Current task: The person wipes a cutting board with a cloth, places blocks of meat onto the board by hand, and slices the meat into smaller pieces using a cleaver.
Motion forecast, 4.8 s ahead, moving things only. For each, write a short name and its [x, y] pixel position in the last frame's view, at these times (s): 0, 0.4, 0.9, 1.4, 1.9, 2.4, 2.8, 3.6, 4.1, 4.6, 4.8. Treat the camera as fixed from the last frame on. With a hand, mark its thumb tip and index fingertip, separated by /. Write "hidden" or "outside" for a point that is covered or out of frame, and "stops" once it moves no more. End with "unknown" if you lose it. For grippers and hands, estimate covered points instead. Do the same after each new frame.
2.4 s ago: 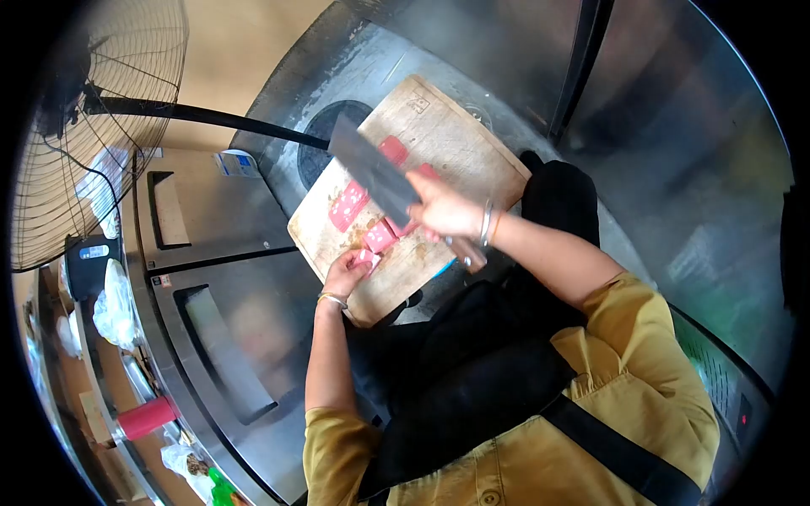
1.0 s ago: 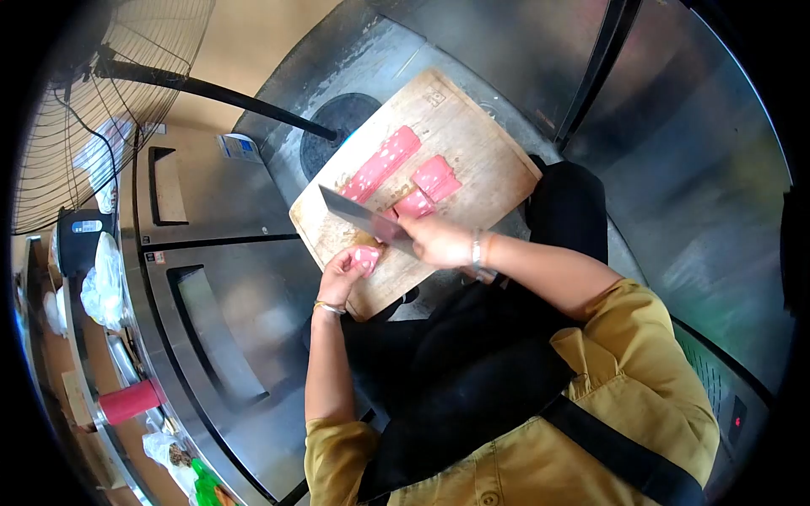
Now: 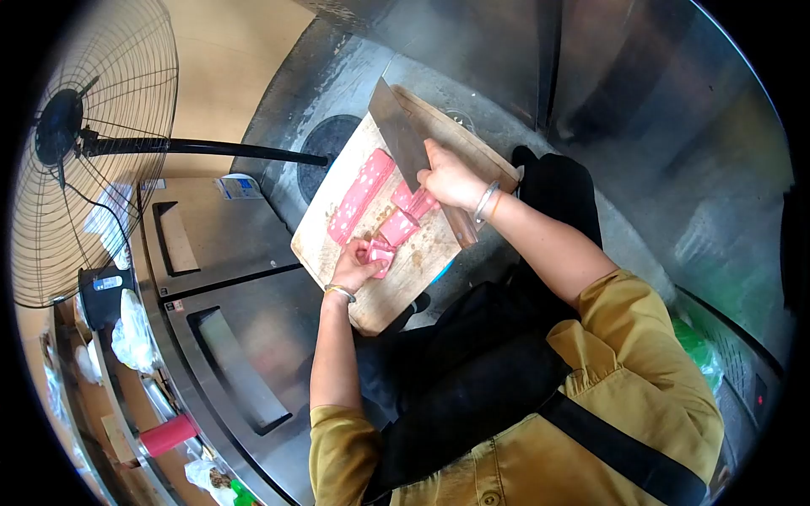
cleaver with wooden handle: [411, 152] [416, 139] [429, 125] [427, 133] [426, 132] [432, 129] [429, 133] [425, 135] [414, 134] [405, 137] [400, 141]
small pink meat block: [377, 261] [379, 259] [420, 216] [428, 213] [429, 208] [432, 209] [430, 203] [424, 201] [397, 215] stops
left hand: [384, 261]/[372, 243] [383, 266]/[369, 249] [422, 226]/[412, 203] [438, 221]/[400, 196] [439, 210]/[400, 187] [442, 222]/[421, 194] [443, 228]/[424, 196] [426, 221]/[409, 205] [335, 235]/[326, 238] [339, 226]/[332, 231] [331, 232]/[322, 236]
right hand: [422, 173]/[417, 153] [426, 162]/[423, 142] [435, 151]/[436, 135] [432, 158]/[435, 145] [430, 154]/[431, 140] [431, 153]/[436, 142] [430, 155]/[434, 141] [426, 158]/[431, 145] [417, 157]/[420, 142] [407, 161]/[413, 144] [405, 164]/[412, 144]

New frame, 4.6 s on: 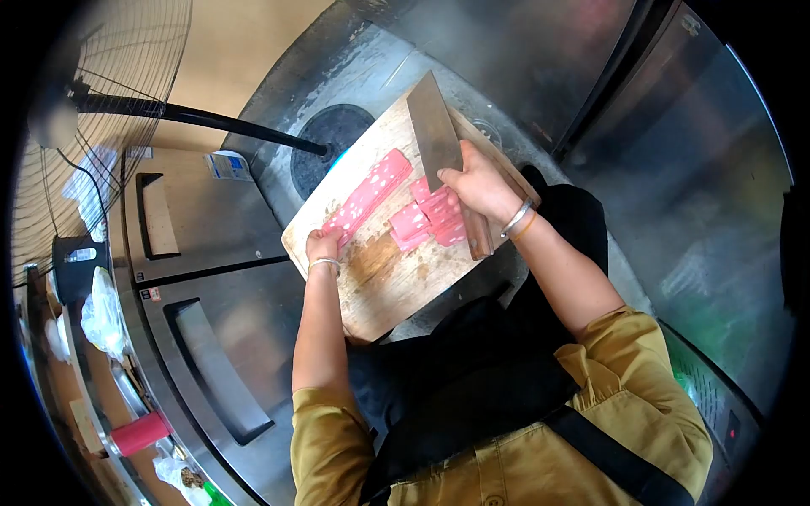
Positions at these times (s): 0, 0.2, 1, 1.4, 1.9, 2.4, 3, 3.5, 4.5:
cleaver with wooden handle: [439, 145] [433, 149] [351, 306] [345, 310] [348, 310] [347, 307] [370, 315] [355, 289] [355, 285]
long pink meat slab: [367, 196] [362, 203] [340, 281] stops
left hand: [340, 225]/[331, 230] [331, 232]/[321, 234] [347, 315]/[325, 307] [342, 314]/[329, 309] stops
right hand: [440, 171]/[445, 154] [436, 174]/[444, 153] [387, 322]/[380, 307] [384, 328]/[378, 317] [390, 329]/[382, 318] [387, 326]/[377, 312] [420, 340]/[409, 324] [400, 315]/[392, 302] [406, 308]/[393, 299]

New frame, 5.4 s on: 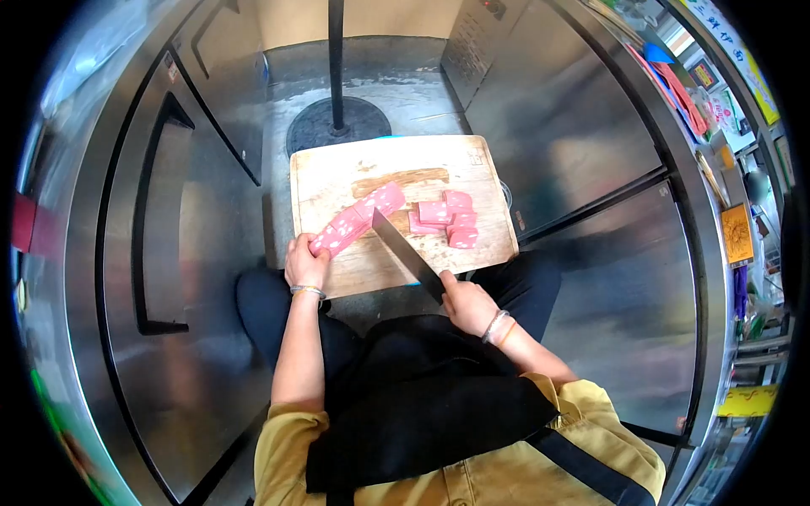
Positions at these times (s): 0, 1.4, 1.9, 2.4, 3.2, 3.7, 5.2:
cleaver with wooden handle: [410, 259] [394, 215] [400, 228] [477, 266] [760, 319] hidden hidden
long pink meat slab: [357, 219] [357, 218] [358, 219] [356, 217] [356, 218] [362, 216] [370, 205]
left hand: [323, 250]/[314, 239] [322, 249]/[314, 238] [321, 250]/[314, 240] [319, 249]/[308, 240] [323, 247]/[308, 241] [327, 250]/[318, 248] [371, 215]/[359, 203]
right hand: [449, 296]/[446, 283] [428, 256]/[424, 243] [431, 270]/[428, 257] [485, 307]/[484, 294] [747, 334]/[752, 329] [756, 313]/[764, 302] [488, 182]/[484, 176]

